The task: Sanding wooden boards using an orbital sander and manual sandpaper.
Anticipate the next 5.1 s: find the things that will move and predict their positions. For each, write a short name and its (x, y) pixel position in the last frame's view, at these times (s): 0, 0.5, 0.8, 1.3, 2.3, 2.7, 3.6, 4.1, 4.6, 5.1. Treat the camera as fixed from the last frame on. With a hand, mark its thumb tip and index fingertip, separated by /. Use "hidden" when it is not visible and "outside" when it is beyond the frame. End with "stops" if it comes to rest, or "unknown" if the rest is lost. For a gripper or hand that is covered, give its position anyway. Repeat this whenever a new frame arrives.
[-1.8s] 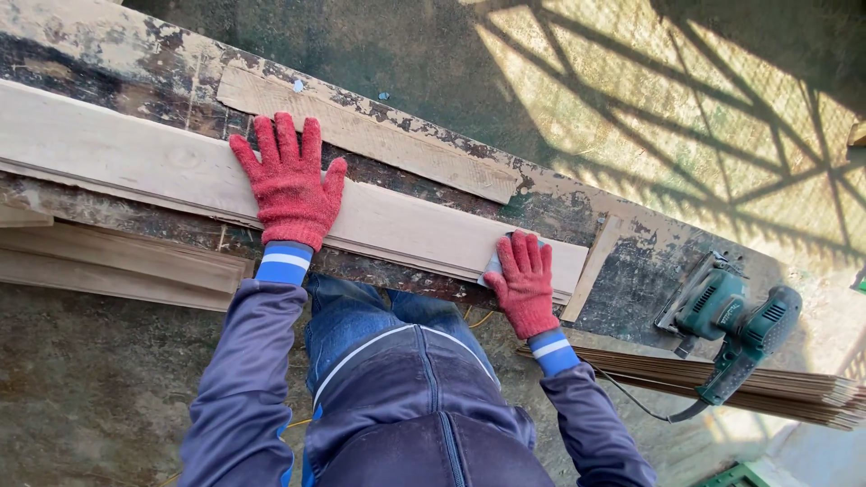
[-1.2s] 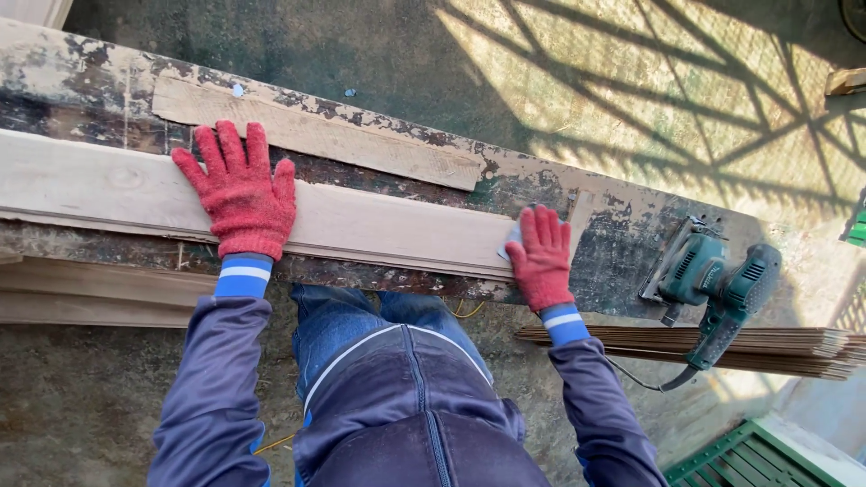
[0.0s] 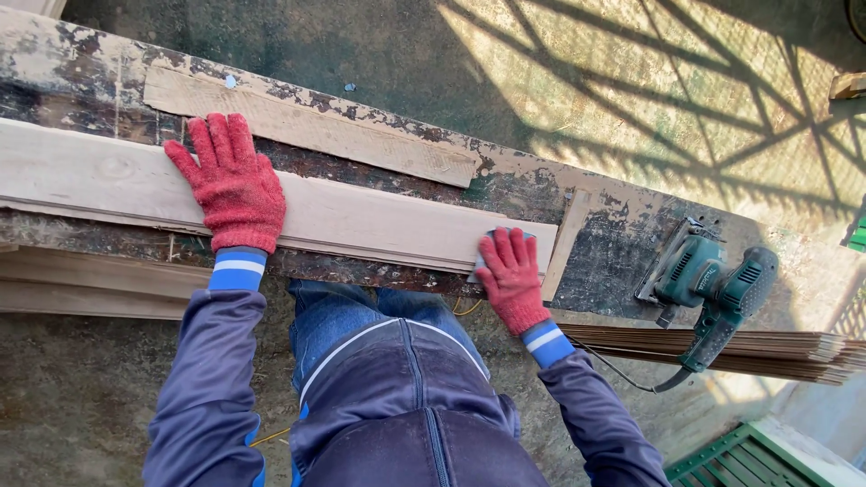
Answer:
blue-grey sandpaper piece: (492, 254) (502, 242) (434, 229) (538, 245) (462, 234) (511, 235) (517, 223) (536, 223) (498, 236) (485, 232)
left hand: (267, 159)/(236, 118) (284, 159)/(233, 115) (290, 160)/(238, 114) (314, 166)/(280, 125) (402, 193)/(369, 146) stops
right hand: (470, 269)/(474, 238) (485, 250)/(498, 216) (422, 244)/(432, 206) (520, 261)/(531, 228) (443, 256)/(449, 218) (489, 235)/(512, 207) (492, 229)/(520, 203) (517, 227)/(545, 204) (487, 246)/(509, 219) (468, 247)/(474, 227)

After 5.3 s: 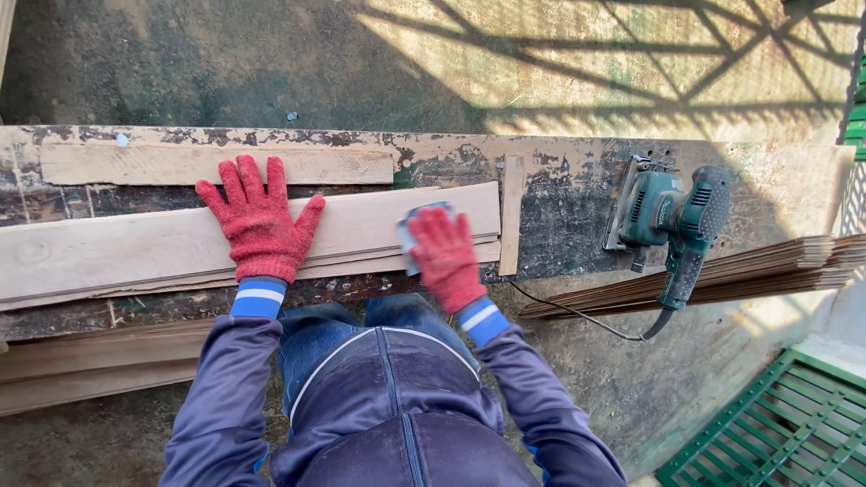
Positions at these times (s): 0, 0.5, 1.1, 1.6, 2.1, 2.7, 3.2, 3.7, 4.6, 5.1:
blue-grey sandpaper piece: (417, 234) (398, 235) (431, 205) (412, 215) (384, 215) (385, 217) (479, 218) (208, 254) (480, 204) (534, 196)
left hand: (325, 199)/(275, 162) (324, 205)/(279, 165) (319, 208)/(284, 185) (320, 205)/(287, 191) (315, 204)/(283, 191) (315, 201)/(284, 187) (143, 233)/(84, 211) (135, 246)/(84, 220) (163, 220)/(135, 213) (425, 248)/(404, 179)
right hand: (410, 249)/(409, 218) (392, 248)/(392, 219) (411, 214)/(427, 171) (395, 225)/(402, 185) (369, 228)/(375, 186) (373, 228)/(377, 188) (472, 212)/(493, 184) (231, 261)/(223, 220) (458, 202)/(490, 173) (516, 185)/(553, 164)

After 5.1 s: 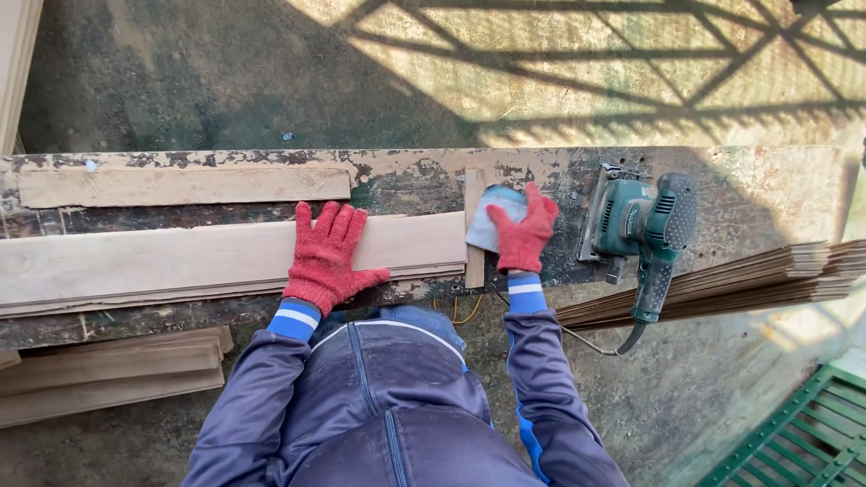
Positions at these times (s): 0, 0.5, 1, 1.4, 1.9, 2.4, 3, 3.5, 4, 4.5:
blue-grey sandpaper piece: (495, 219) (490, 242) (495, 255) stops
stack of pale wooden boards: (142, 266) (142, 266) (139, 274) (142, 264) (169, 314) (205, 423) (178, 423) (79, 451) (4, 438) (17, 422)
left hand: (389, 278)/(362, 212) (388, 273)/(361, 213) (337, 261)/(315, 239) (278, 303)/(305, 307) (312, 343)/(318, 335) (247, 416)/(257, 404) (249, 409)/(245, 403) (181, 432)/(185, 423) outside/(166, 486) outside
right hand: (483, 207)/(521, 183) (493, 233)/(516, 209) (416, 298)/(419, 223) (458, 319)/(427, 259) (473, 362)/(470, 295) (400, 389)/(408, 359) (253, 476)/(268, 447) (182, 478)/(196, 453) (150, 429)/(170, 407) (197, 372)/(223, 351)

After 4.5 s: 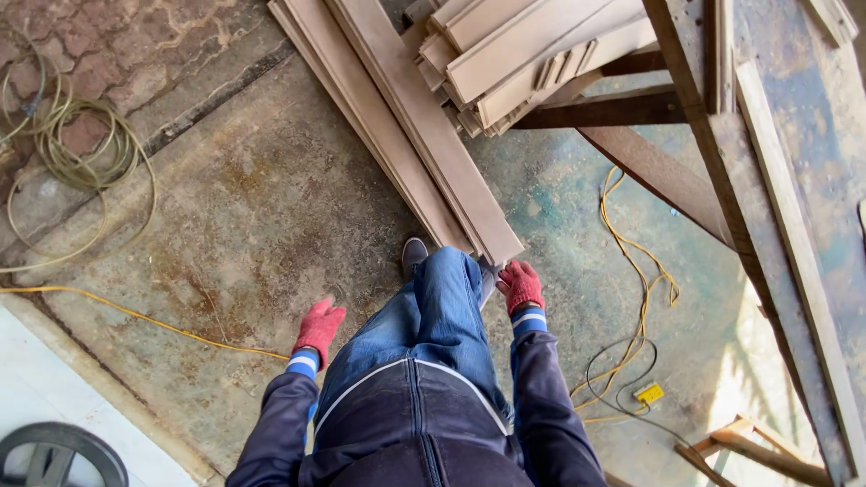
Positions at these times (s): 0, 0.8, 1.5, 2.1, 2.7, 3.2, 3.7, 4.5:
stack of pale wooden boards: (422, 122) (355, 82) stops
left hand: (345, 307)/(330, 299) (354, 252)/(341, 242) (391, 242)/(403, 218) outside outside (749, 444)/(743, 429) (719, 480)/(713, 459) outside/(706, 477)
right hand: (513, 259)/(522, 262) (515, 307)/(520, 309) (534, 384)/(533, 380) outside outside outside outside outside

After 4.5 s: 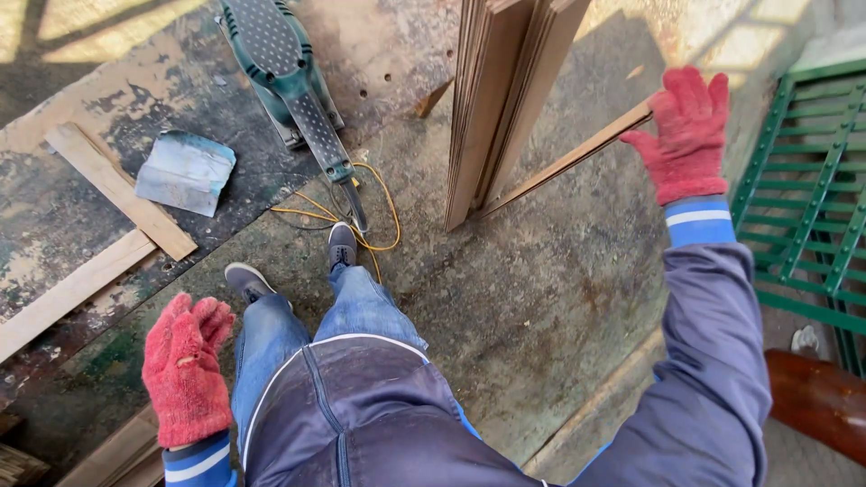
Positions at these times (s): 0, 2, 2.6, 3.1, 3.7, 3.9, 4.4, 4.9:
stack of tan wooden boards: (582, 152) outside outside outside outside outside stops
teal orbital sander: (275, 61) (275, 61) (275, 61) (275, 61) (275, 61) (275, 61) (282, 57) (292, 152)
left hand: (186, 324)/(182, 301) outside outside outside outside outside outside outside
right hand: (626, 137)/(653, 104) (241, 158)/(255, 143) (122, 196)/(149, 142) (10, 266)/(6, 202) (78, 238)/(69, 169) (257, 139)/(287, 72) (304, 109)/(325, 106) (324, 191)/(325, 193)

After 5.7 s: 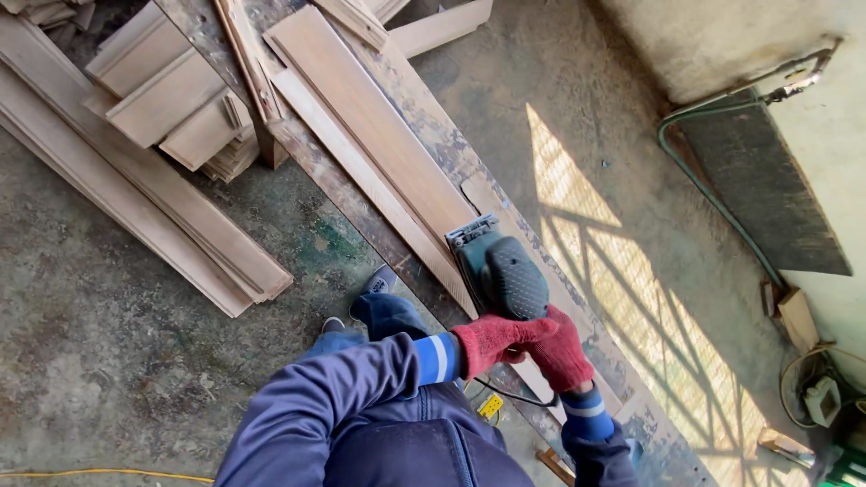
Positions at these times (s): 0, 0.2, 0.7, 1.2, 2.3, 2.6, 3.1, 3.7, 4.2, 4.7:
teal orbital sander: (498, 271) (481, 256) (485, 253) (462, 218) (374, 123) (374, 124) (414, 157) (460, 220) (492, 243) (438, 211)
left hand: (559, 326)/(543, 329) (545, 301)/(529, 310) (541, 287)/(530, 299) (512, 256)/(502, 264) (430, 139)/(417, 167) (425, 139)/(418, 170) (459, 189)/(447, 208) (506, 265)/(492, 280) (525, 291)/(517, 305) (484, 270)/(488, 269)
right hand: (509, 318)/(524, 321) (504, 301)/(515, 303) (512, 299)/(518, 287) (481, 261)/(490, 255) (409, 154)/(408, 159) (402, 158)/(408, 161) (437, 198)/(440, 197) (472, 255)/(478, 266) (491, 292)/(500, 301) (458, 264)/(467, 260)

